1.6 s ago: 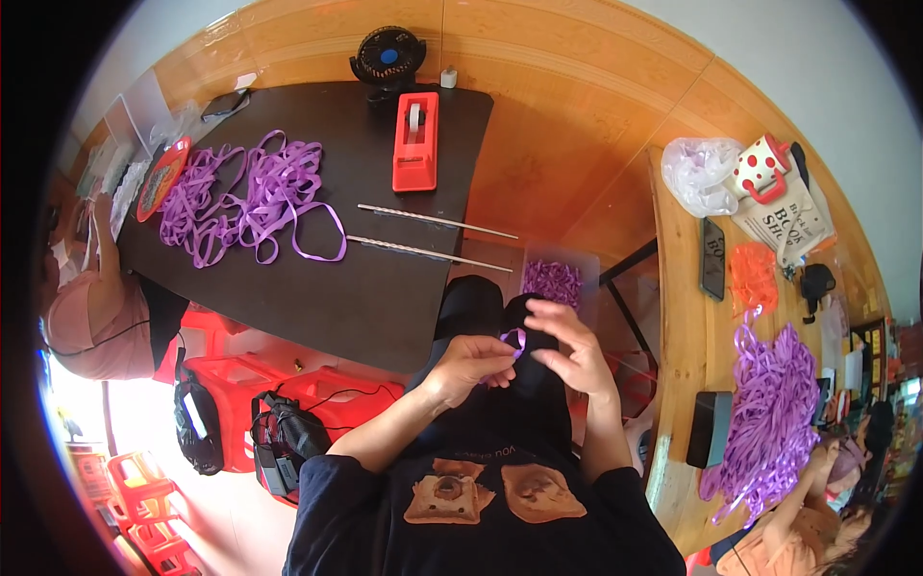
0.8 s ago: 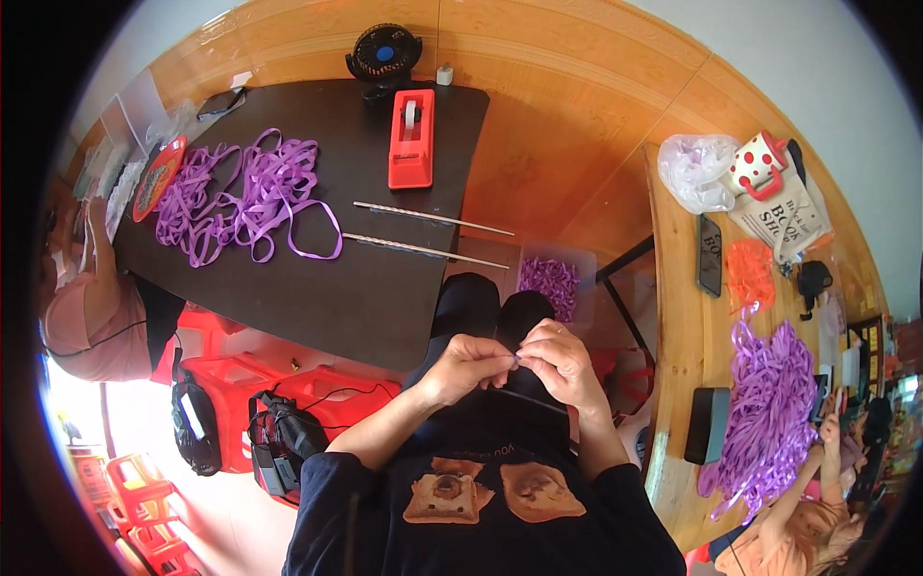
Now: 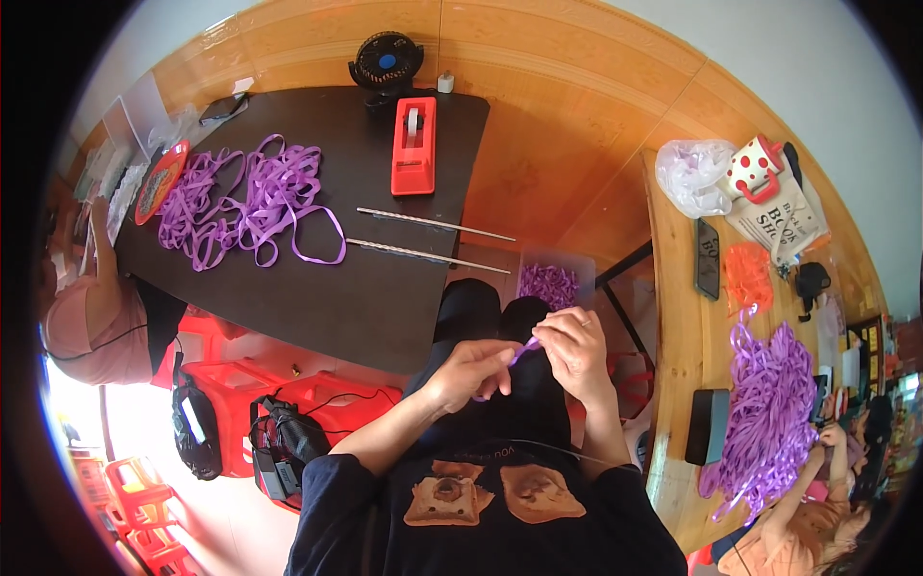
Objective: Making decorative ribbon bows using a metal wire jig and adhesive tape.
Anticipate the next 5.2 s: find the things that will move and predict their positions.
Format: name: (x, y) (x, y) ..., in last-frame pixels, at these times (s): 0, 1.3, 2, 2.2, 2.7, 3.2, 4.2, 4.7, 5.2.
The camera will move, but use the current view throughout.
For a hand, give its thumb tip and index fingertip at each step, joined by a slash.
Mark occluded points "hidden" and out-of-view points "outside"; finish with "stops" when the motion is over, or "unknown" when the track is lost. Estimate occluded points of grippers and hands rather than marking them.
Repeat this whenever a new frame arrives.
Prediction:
purple ribbon loop: (525, 348) (481, 287) (469, 320) (471, 322) (472, 316) (475, 324) (486, 313) (527, 350) (523, 386)
left hand: (511, 360)/(520, 358) (482, 332)/(490, 325) (453, 389)/(470, 381) (445, 382)/(462, 375) (459, 412)/(460, 402) (478, 348)/(473, 340) (488, 258)/(488, 252) (523, 364)/(527, 364) (514, 381)/(523, 390)
right hand: (543, 339)/(540, 334) (470, 286)/(469, 283) (452, 397)/(451, 394) (450, 417)/(449, 414) (451, 418)/(451, 414) (455, 421)/(457, 417) (482, 395)/(488, 390) (549, 344)/(531, 335) (533, 382)/(533, 377)

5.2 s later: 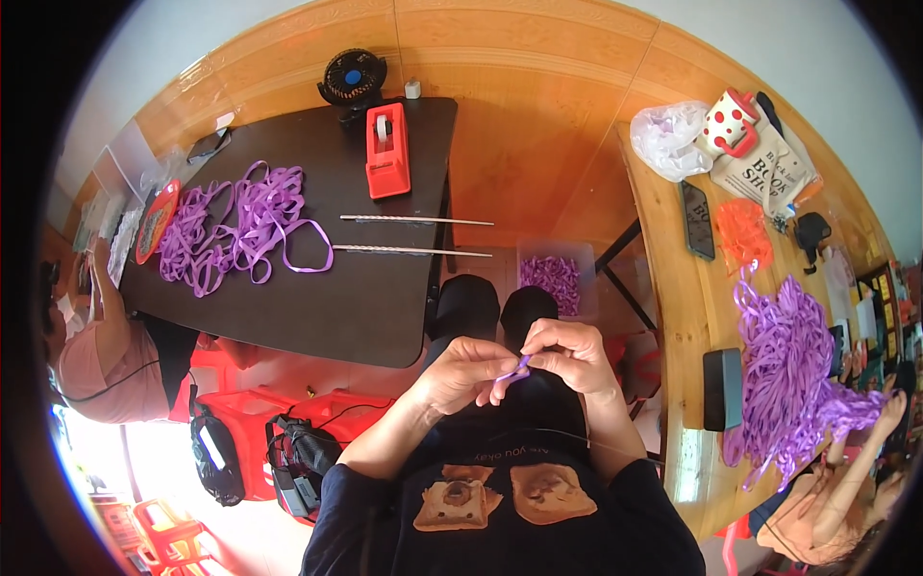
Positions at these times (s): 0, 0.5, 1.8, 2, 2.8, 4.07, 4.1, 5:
purple ribbon loop: (519, 366) (518, 377) (496, 249) (480, 233) (469, 252) (459, 301) stops
left hand: (509, 361)/(520, 370) (514, 385)/(514, 389) (489, 270)/(498, 269) (478, 259)/(482, 253) (476, 282)/(481, 278) (452, 386)/(460, 377) (452, 385)/(459, 376) (451, 395)/(455, 396)
right hand: (529, 361)/(527, 355) (525, 381)/(526, 373) (514, 226)/(509, 217) (492, 213)/(487, 205) (466, 259)/(464, 253) (461, 398)/(456, 400) (460, 399)/(456, 401) (464, 370)/(465, 373)

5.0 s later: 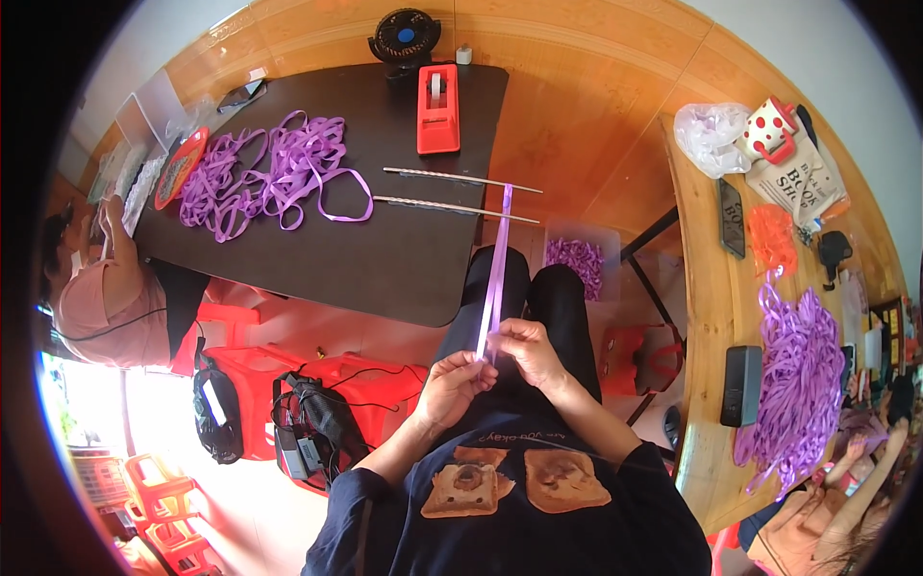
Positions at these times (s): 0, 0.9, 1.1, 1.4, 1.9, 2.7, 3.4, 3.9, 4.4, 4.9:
purple ribbon loop: (498, 274) (497, 263) (497, 268) (495, 277) (499, 282) (562, 273) (568, 318) (559, 339) (552, 344) (550, 324)
left hand: (476, 365)/(480, 365) (464, 354)/(468, 326) (483, 360)/(481, 339) (483, 325)/(484, 319) (492, 318)/(490, 315) (533, 219)/(544, 219) (555, 316)/(559, 326) (555, 335)/(557, 353) (550, 336)/(545, 330) (532, 333)/(538, 339)
right hand: (492, 340)/(492, 343) (485, 346)/(490, 344) (476, 365)/(479, 365) (473, 378)/(482, 380) (480, 382)/(493, 383) (582, 345)/(586, 341) (575, 320)/(577, 313) (568, 340)/(571, 333) (559, 330)/(560, 324) (570, 309)/(567, 297)

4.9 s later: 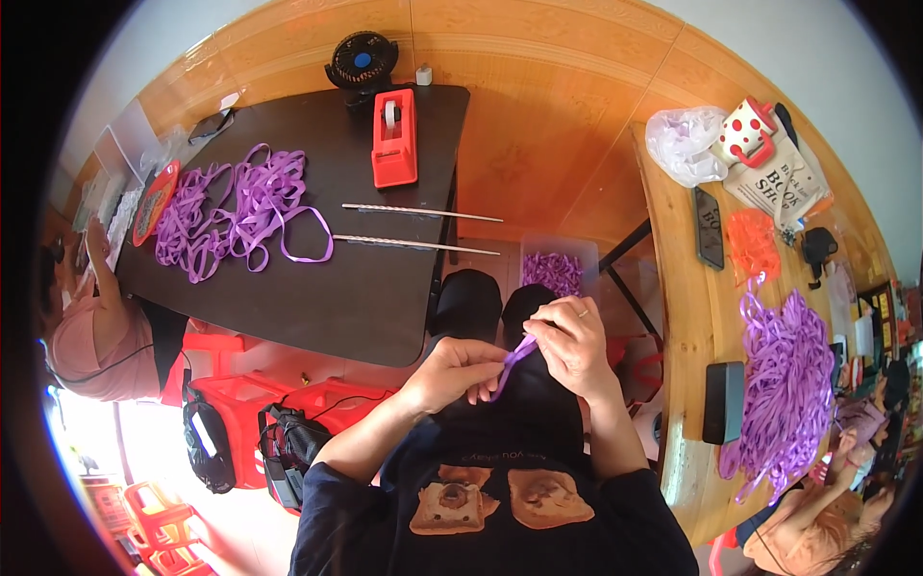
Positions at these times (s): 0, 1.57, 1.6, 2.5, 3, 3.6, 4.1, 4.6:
purple ribbon loop: (516, 356) (479, 277) (479, 279) (463, 310) (464, 314) (467, 316) (466, 304) (467, 305)
left hand: (499, 365)/(507, 371) (480, 330)/(486, 327) (479, 340)/(485, 338) (450, 399)/(458, 388) (459, 371)/(458, 355) (459, 358)/(462, 355) (459, 360)/(464, 365) (461, 366)/(468, 368)
right hand: (537, 340)/(532, 329) (474, 314)/(471, 312) (474, 324)/(471, 321) (457, 404)/(451, 412) (446, 412)/(444, 417) (449, 415)/(444, 416) (500, 348)/(505, 331) (471, 329)/(462, 312)

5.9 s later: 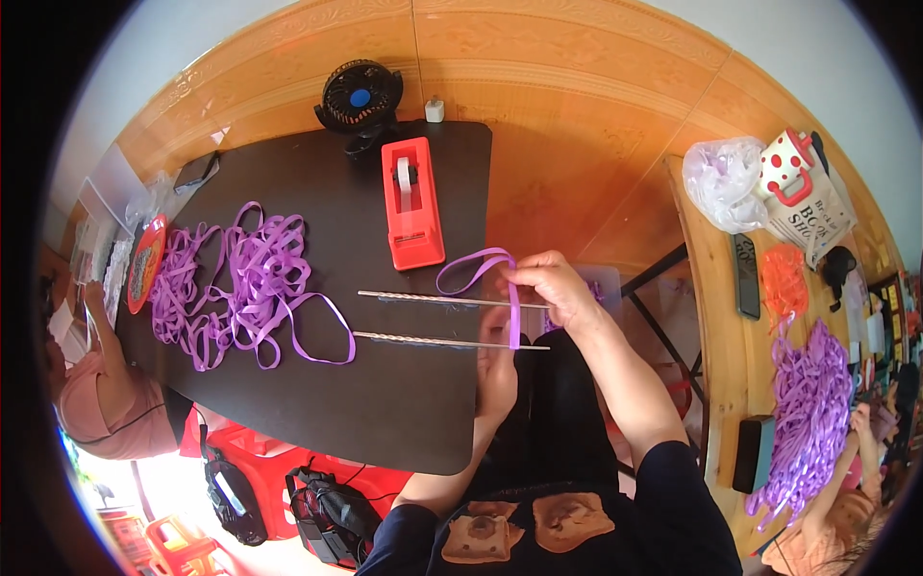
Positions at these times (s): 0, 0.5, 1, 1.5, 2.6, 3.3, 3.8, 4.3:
purple ribbon loop: (512, 288) (509, 320) (506, 332) (504, 333) (512, 344) (518, 344) (516, 300) (512, 308)
left hand: (514, 329)/(514, 307) (512, 325)/(519, 320) (508, 340)/(518, 335) (514, 383)/(508, 363) (510, 413)/(508, 413) (518, 416)/(519, 397) (512, 335)/(506, 317) (510, 317)/(498, 289)
right hand: (506, 270)/(499, 278) (516, 324)/(508, 339) (518, 398)/(523, 377) (498, 445)/(499, 413) (515, 397)/(513, 397) (539, 323)/(531, 318) (509, 282)/(515, 285) (501, 287)/(504, 293)

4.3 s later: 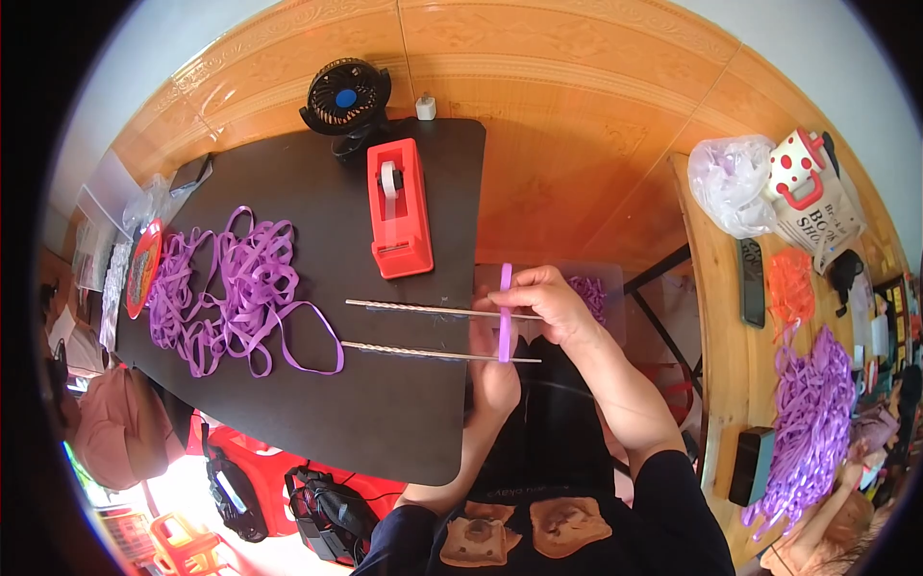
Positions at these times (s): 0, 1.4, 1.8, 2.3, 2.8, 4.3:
purple ribbon loop: (505, 317) (501, 328) (503, 336) (504, 345) stops
left hand: (504, 324)/(493, 295) (507, 352)/(514, 343) (493, 356)/(508, 354) (455, 336)/(511, 337) (457, 341)/(521, 341) (460, 347)/(520, 342)
right hand: (494, 293)/(498, 300) (502, 357)/(490, 357) (496, 359)/(485, 367) (561, 343)/(554, 335) (404, 208)/(411, 222) (505, 304)/(521, 316)

